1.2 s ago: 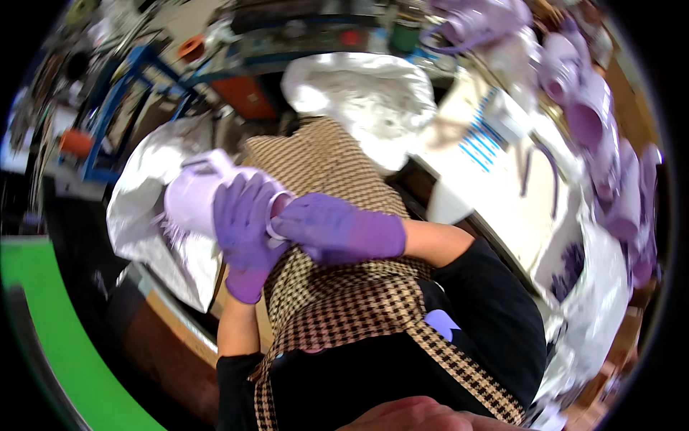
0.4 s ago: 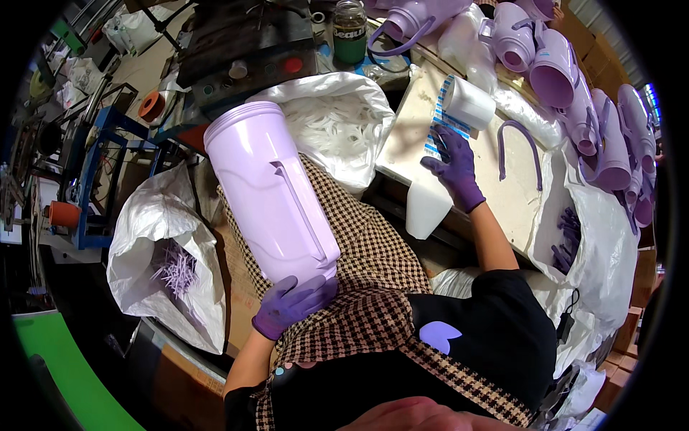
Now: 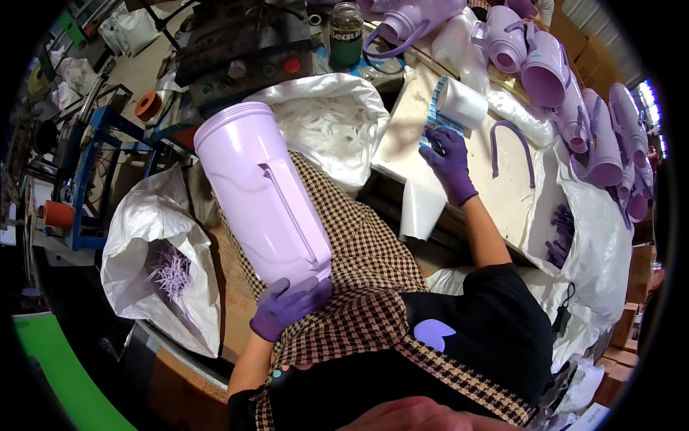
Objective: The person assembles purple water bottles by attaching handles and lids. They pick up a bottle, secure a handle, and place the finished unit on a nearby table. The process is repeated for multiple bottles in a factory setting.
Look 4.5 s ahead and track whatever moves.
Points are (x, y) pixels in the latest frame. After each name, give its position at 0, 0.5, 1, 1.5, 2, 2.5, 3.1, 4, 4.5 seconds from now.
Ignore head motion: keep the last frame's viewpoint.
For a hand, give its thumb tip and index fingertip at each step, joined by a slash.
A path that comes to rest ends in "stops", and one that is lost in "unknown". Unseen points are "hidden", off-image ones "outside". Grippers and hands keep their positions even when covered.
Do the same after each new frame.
purple plastic thermos shell: (264, 196) (262, 196) (269, 198) (259, 200) (157, 136) (190, 29) outside outside outside
small blue and white sticker: hidden hidden (257, 143) (242, 139) hidden hidden hidden hidden hidden
left hand: (303, 289)/(316, 285) (293, 281)/(322, 277) (291, 275)/(325, 272) (305, 300)/(306, 290) (146, 242)/(137, 228) (168, 106)/(166, 97) (174, 32)/(185, 30) (293, 28)/outside (256, 63)/(253, 47)
right hand: (424, 149)/(429, 134) (424, 145)/(429, 142) (259, 135)/(265, 132) (258, 117)/(279, 82) (291, 202)/(288, 191) (295, 200)/(294, 193) (289, 204)/(288, 197) (290, 203)/(283, 186) (296, 191)/(306, 151)

